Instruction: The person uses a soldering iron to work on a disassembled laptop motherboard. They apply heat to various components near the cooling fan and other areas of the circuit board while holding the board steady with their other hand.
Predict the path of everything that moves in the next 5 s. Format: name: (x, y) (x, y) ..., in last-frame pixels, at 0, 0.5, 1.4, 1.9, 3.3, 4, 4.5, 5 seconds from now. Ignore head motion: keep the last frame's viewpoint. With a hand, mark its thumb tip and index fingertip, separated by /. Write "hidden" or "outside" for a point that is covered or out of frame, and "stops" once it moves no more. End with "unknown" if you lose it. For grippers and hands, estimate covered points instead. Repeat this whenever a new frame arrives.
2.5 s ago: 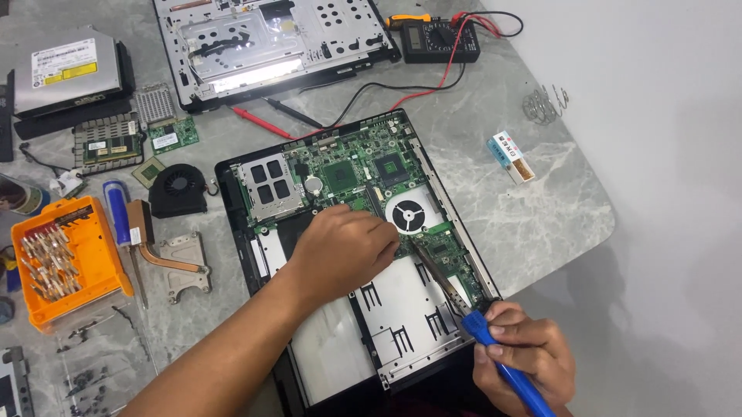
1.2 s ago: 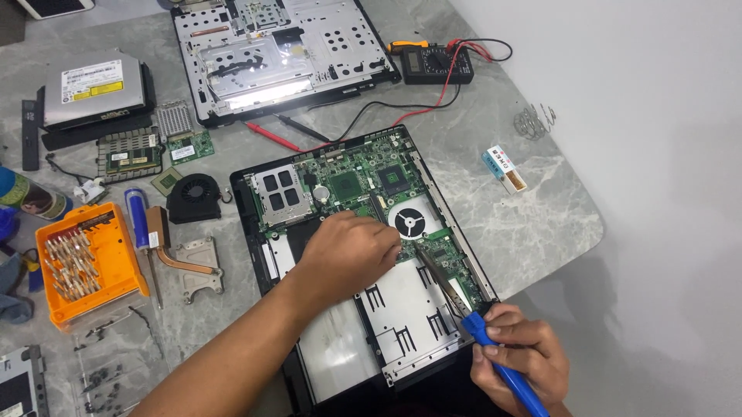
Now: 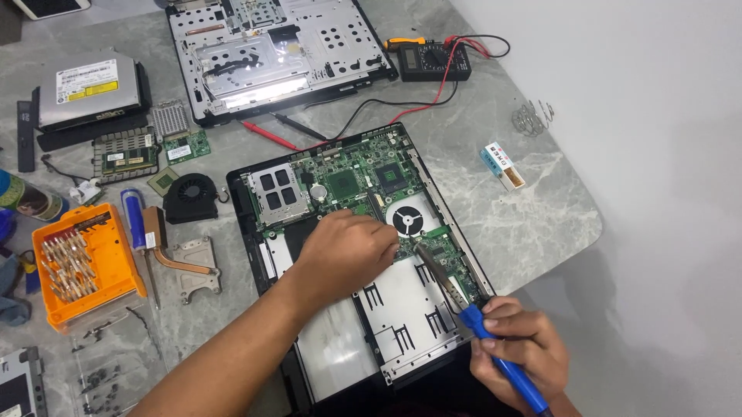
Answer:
blue-handled soldering iron: (474, 321) (473, 324) (472, 333) (465, 334) (458, 338) (482, 328) (471, 329) (467, 329)
right hand: (473, 342)/(483, 348) (471, 344)/(481, 353) (468, 350)/(483, 359) (458, 354)/(474, 360) (450, 359)/(468, 367) (486, 347)/(497, 357) (470, 347)/(483, 356) (463, 348)/(474, 357)

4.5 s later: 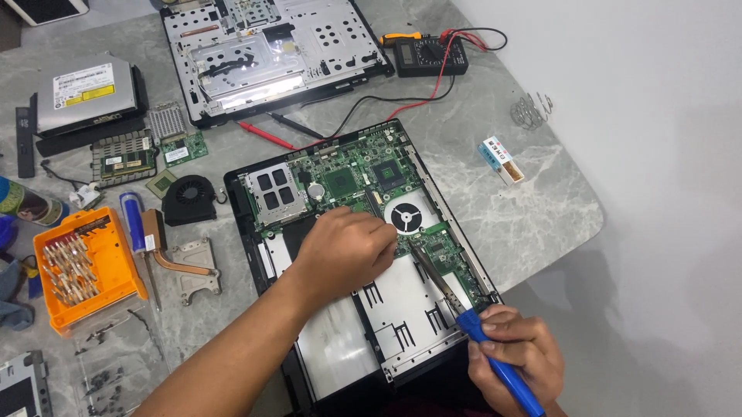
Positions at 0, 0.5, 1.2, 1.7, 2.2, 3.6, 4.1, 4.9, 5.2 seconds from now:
blue-handled soldering iron: (472, 324) (467, 325) (488, 320) (473, 326) (471, 324) stops
right hand: (471, 343)/(484, 351) (464, 344)/(475, 353) (487, 340)/(501, 348) (472, 345)/(484, 352) (471, 341)/(483, 350) (471, 342)/(484, 353) (466, 341)/(477, 351) (467, 339)/(478, 351) (462, 344)/(475, 351)

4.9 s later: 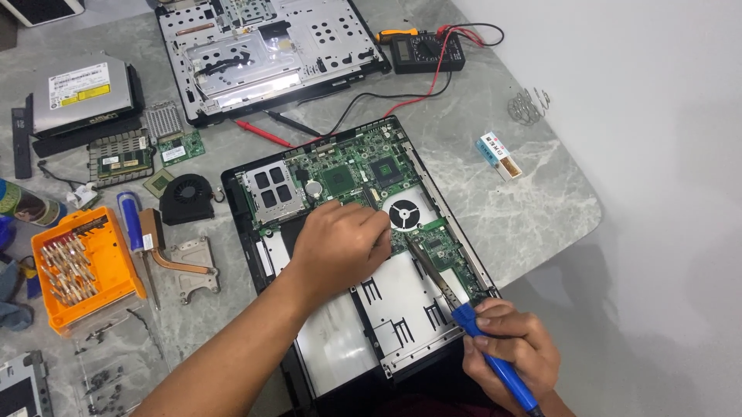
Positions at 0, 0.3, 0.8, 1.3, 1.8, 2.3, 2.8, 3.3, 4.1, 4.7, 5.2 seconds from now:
blue-handled soldering iron: (467, 319) (464, 320) (487, 317) (491, 314) (545, 269) (549, 236) (576, 232) (577, 235) (523, 267) (466, 313) (459, 314)
left hand: (381, 223)/(376, 240) (381, 225)/(377, 239) (381, 223)/(378, 241) (380, 232)/(374, 249) (383, 233)/(382, 243) (371, 232)/(372, 249) (377, 225)/(371, 252) (366, 226)/(370, 251) (375, 223)/(369, 241) (359, 225)/(361, 237) (358, 226)/(361, 237)
right hand: (464, 334)/(476, 345) (459, 339)/(473, 346) (479, 339)/(496, 347) (493, 333)/(506, 340) (556, 288)/(578, 285) (562, 252)/(585, 237) (597, 236)/(595, 224) (622, 241)/(603, 232) (543, 299)/(566, 295) (470, 344)/(478, 346) (461, 344)/(472, 344)

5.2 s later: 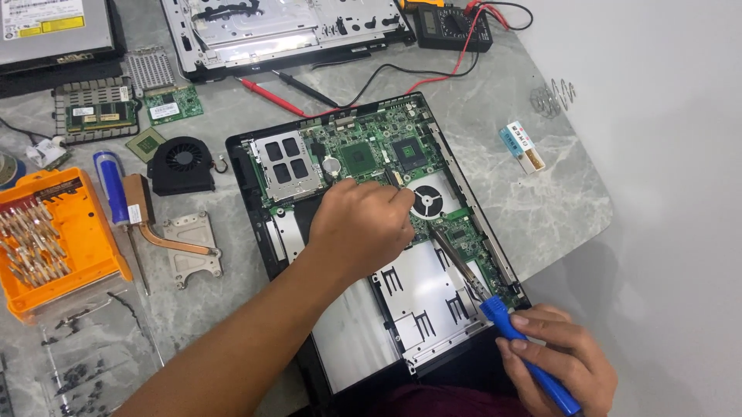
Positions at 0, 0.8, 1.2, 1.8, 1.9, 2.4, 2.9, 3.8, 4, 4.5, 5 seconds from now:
blue-handled soldering iron: (496, 312) (517, 315) (513, 312) (533, 297) (592, 265) (555, 195) (542, 194) (543, 198) (542, 199) (552, 199) (545, 201)
left hand: (384, 212)/(388, 223) (386, 210)/(389, 227) (388, 212)/(389, 226) (386, 209)/(389, 226) (387, 206)/(392, 223) (397, 202)/(391, 219) (395, 204)/(391, 220) (400, 204)/(394, 220) stops
right hand: (497, 342)/(513, 344) (523, 341)/(545, 351) (519, 337)/(540, 346) (555, 320)/(571, 326) (631, 273)/(654, 281) (585, 163)/(605, 180) (572, 159)/(592, 179) (572, 164)/(591, 190) (571, 166)/(587, 190) (579, 169)/(597, 194) (574, 167)/(593, 194)

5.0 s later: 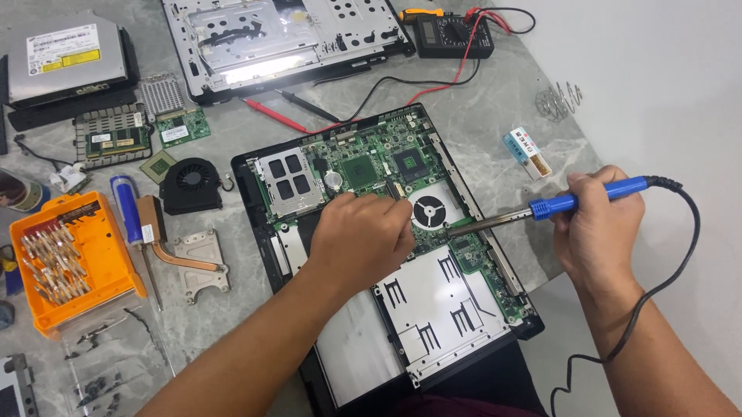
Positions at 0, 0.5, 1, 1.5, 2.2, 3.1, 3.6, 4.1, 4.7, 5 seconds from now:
blue-handled soldering iron: (545, 208) (542, 207) (542, 209) (556, 211) (548, 211) (546, 212) (592, 233) (526, 326) (505, 329) (503, 328)
right hand: (574, 173)/(594, 201) (569, 172)/(588, 197) (572, 173)/(592, 197) (591, 177)/(612, 205) (580, 177)/(602, 206) (579, 176)/(597, 204) (658, 205)/(668, 227) (535, 359)/(545, 355) (510, 356)/(522, 356) (506, 359)/(521, 355)

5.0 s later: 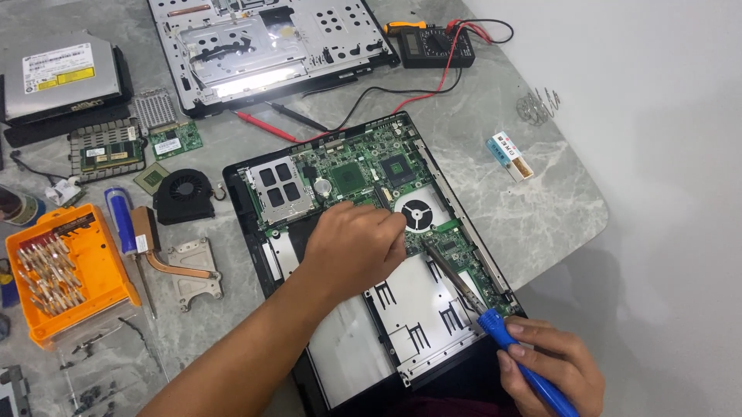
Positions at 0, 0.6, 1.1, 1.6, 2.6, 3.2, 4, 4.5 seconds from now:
blue-handled soldering iron: (494, 324) (485, 328) (484, 329) (492, 324) (504, 319) (497, 316) (482, 329) (566, 277)
right hand: (498, 354)/(511, 349) (487, 358)/(497, 359) (486, 360)/(495, 364) (496, 353)/(506, 355) (511, 345)/(525, 346) (505, 343)/(518, 344) (484, 352)/(496, 362) (580, 309)/(598, 304)

